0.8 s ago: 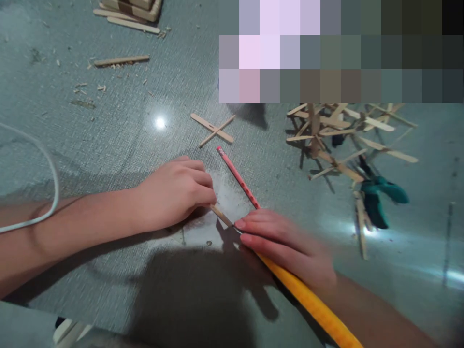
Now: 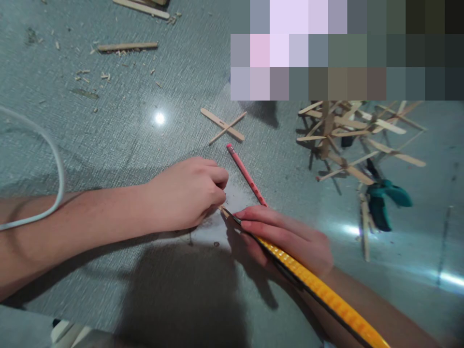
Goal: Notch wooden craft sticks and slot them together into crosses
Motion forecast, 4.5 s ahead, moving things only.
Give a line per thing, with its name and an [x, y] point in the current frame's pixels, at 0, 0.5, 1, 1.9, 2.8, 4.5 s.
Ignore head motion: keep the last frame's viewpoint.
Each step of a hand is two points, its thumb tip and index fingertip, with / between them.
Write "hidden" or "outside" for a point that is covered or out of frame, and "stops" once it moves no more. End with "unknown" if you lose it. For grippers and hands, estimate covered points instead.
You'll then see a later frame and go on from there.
yellow utility knife: [307, 281] [310, 281] [329, 255] [328, 254] [336, 248] [343, 267]
wooden craft stick: [222, 210] [224, 213] [226, 213] [226, 212] [232, 213] [231, 213]
right hand: [241, 231]/[236, 228] [243, 229]/[238, 228] [247, 220]/[243, 219] [250, 221]/[245, 222] [247, 216]/[245, 219] [245, 220]/[247, 225]

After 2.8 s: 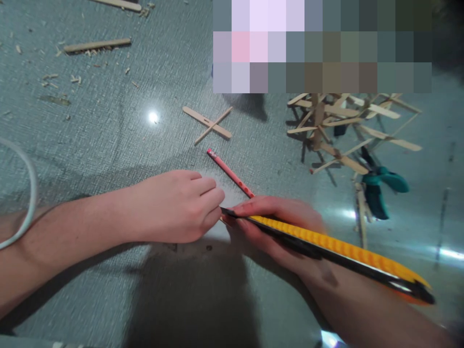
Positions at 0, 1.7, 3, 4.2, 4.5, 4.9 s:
yellow utility knife: [326, 251] [333, 272] hidden [344, 317] [362, 287] [355, 280]
wooden craft stick: [221, 217] [221, 217] hidden [216, 205] [219, 223] [213, 217]

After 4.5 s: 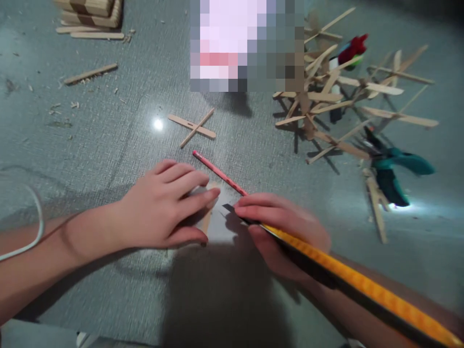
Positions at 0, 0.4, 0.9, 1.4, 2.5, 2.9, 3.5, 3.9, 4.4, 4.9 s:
yellow utility knife: [334, 274] [328, 267] [299, 253] [291, 253] [273, 256] [285, 247] [269, 255] [275, 252] [276, 249] [272, 254]
left hand: [214, 242]/[215, 198] [205, 232]/[221, 190] [200, 229]/[223, 190] [201, 231]/[223, 190] [206, 220]/[222, 192] stops
right hand: [244, 224]/[232, 222] [230, 222]/[226, 225] [221, 222]/[212, 224] [221, 225]/[208, 223] [220, 229]/[211, 231] [221, 227]/[214, 232] [219, 234]/[207, 233] [223, 234]/[209, 233] stops

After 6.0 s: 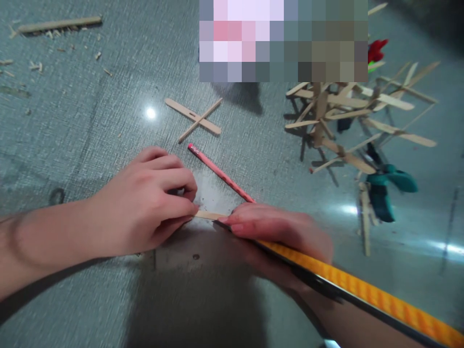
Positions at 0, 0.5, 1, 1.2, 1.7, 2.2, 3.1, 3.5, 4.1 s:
yellow utility knife: [335, 283] [334, 282] [341, 286] [346, 287] [347, 285] [329, 285] [300, 295] [286, 295] [272, 299]
wooden craft stick: [206, 215] [207, 212] [205, 194] [207, 195] [212, 212] [202, 215] [205, 215] [203, 214] [206, 218]
left hand: [193, 206]/[196, 219] [190, 214]/[187, 229] [200, 218]/[198, 218] [197, 215]/[195, 218] [191, 212]/[193, 223] [191, 207]/[192, 218] [187, 206]/[184, 219] [191, 209]/[185, 218] [184, 210]/[186, 217]
right hand: [234, 242]/[234, 242] [235, 242]/[233, 239] [235, 244]/[233, 241] [240, 245]/[239, 241] [241, 241]/[240, 241] [224, 235]/[219, 235] [214, 244]/[203, 239] [218, 249]/[197, 239] [212, 244]/[188, 241]

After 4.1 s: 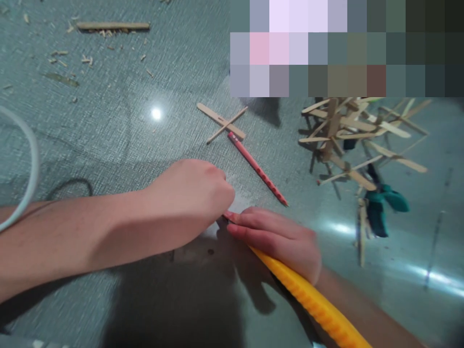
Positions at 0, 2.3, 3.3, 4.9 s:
yellow utility knife: [297, 287] [296, 288] [289, 295] [342, 293]
left hand: [202, 206]/[203, 213] [203, 204]/[206, 214] [207, 202]/[206, 209] [211, 209]/[209, 222]
right hand: [233, 238]/[215, 232] [233, 238]/[223, 241] [239, 240]/[228, 244] [260, 254]/[247, 245]

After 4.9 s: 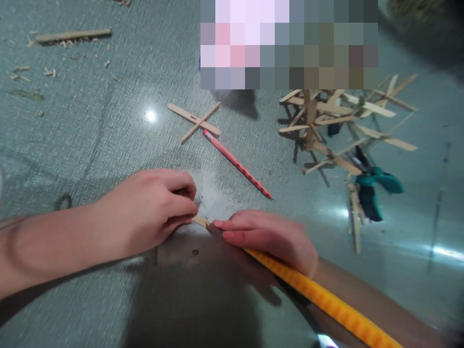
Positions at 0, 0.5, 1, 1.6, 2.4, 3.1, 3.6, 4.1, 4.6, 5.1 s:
yellow utility knife: [306, 288] [308, 284] [293, 281] [278, 290] [308, 275] [332, 287] [337, 290] [315, 287] [295, 284] [296, 284]
wooden craft stick: [201, 221] [199, 220] [197, 219] [199, 220] [201, 222] [206, 232] [206, 224] [194, 218] [192, 225] [194, 223]
left hand: [190, 210]/[191, 224] [191, 210]/[191, 223] [194, 217]/[186, 222] [183, 216]/[184, 220] [189, 214]/[182, 224] [189, 225]/[191, 233] [195, 227]/[196, 225] [183, 228]/[214, 203] [192, 242]/[218, 205] [194, 241]/[221, 207]
right hand: [232, 253]/[222, 245] [217, 243]/[216, 241] [213, 247]/[204, 241] [209, 241]/[198, 245] [222, 237]/[220, 239] [231, 237]/[232, 234] [234, 237]/[236, 235] unknown

